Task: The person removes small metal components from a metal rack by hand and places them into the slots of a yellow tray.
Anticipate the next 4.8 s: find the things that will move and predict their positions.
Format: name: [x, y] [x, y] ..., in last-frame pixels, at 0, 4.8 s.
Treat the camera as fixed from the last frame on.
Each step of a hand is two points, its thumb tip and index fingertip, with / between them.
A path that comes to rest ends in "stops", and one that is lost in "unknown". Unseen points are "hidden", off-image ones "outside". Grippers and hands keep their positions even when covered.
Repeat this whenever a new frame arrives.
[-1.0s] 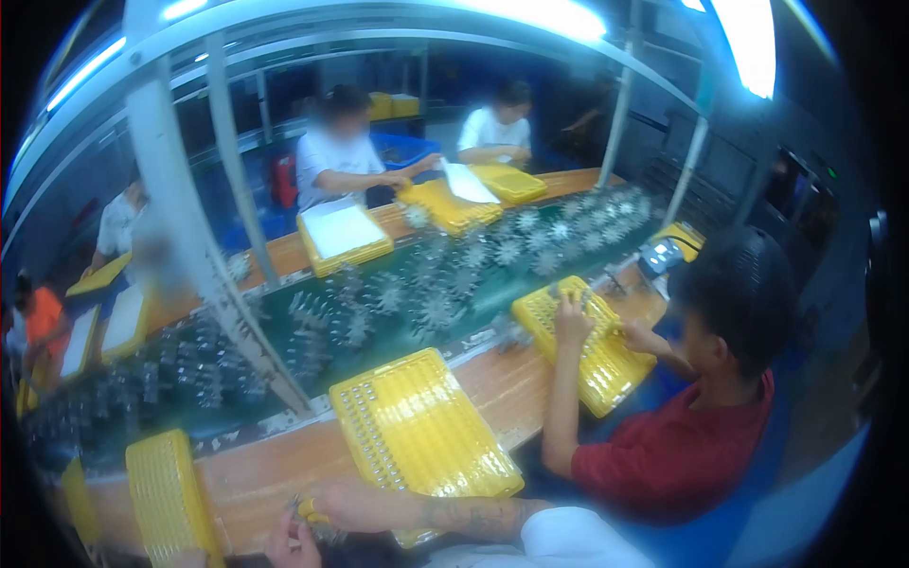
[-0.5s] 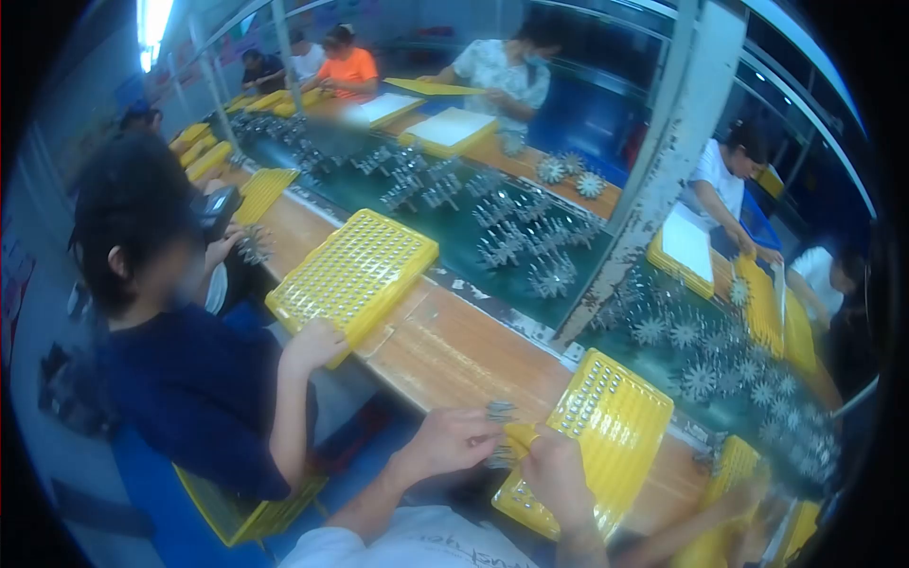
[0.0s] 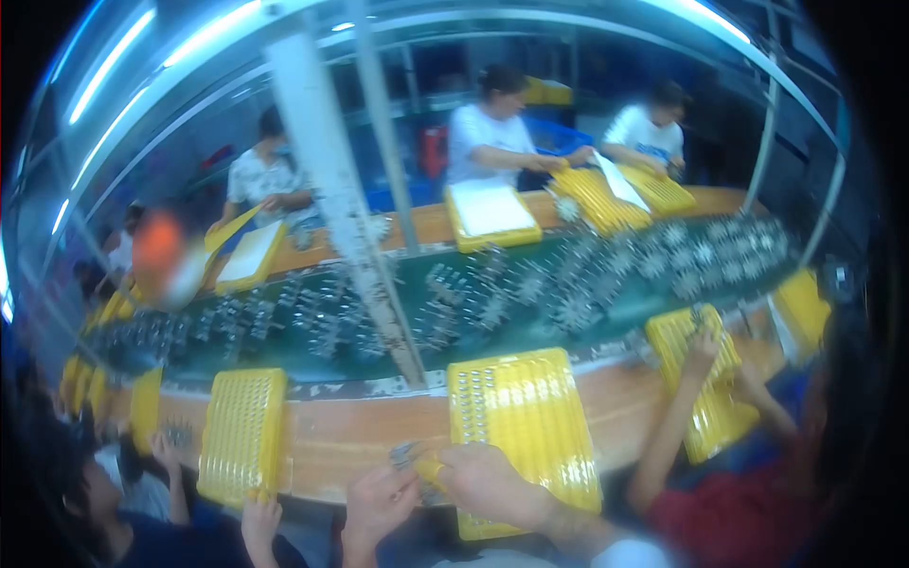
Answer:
star-shaped metal rack: [406, 460] [377, 443]
yellow-handled pliers: [430, 470] [503, 444]
left hand: [415, 484]/[415, 478] [361, 459]/[353, 451]
right hand: [445, 481]/[441, 475] [496, 456]/[493, 443]

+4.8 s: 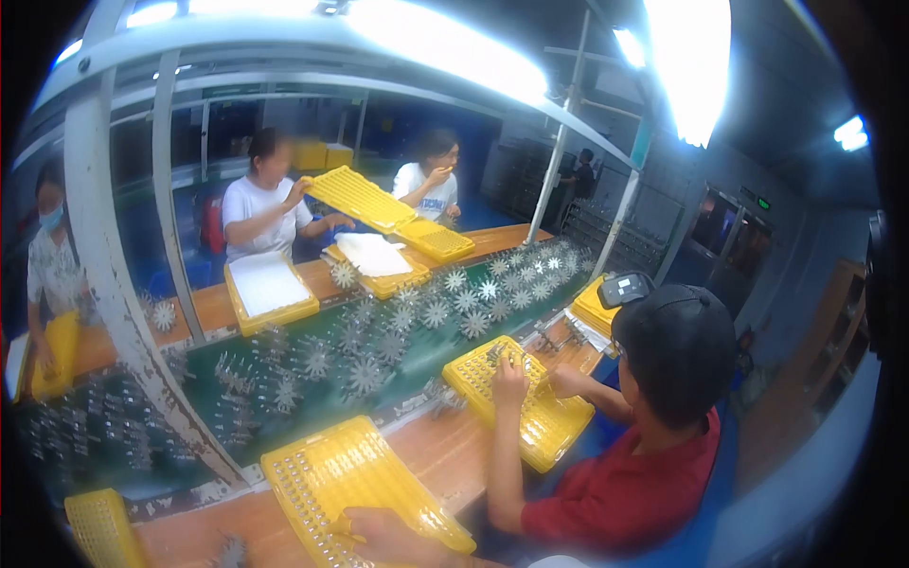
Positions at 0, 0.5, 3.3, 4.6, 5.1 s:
yellow-handled pliers: [341, 527] [348, 462] hidden hidden hidden
right hand: [341, 540]/[331, 528] [342, 465]/[337, 459] [314, 488]/[311, 483] [319, 486]/[315, 481] unknown

